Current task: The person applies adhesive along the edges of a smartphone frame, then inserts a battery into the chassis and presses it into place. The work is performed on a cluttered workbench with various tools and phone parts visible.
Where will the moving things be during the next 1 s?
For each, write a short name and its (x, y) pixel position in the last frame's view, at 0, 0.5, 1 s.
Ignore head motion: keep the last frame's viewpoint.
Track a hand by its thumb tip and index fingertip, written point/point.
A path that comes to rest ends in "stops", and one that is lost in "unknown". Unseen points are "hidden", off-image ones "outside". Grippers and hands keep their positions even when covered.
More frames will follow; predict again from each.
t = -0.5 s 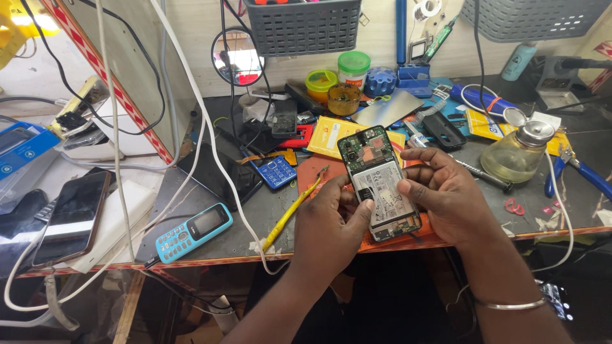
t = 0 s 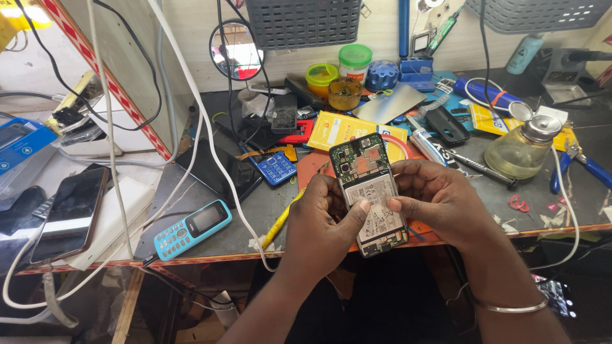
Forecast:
right hand: (392, 203)/(384, 176) (391, 193)/(380, 179) (388, 173)/(383, 191)

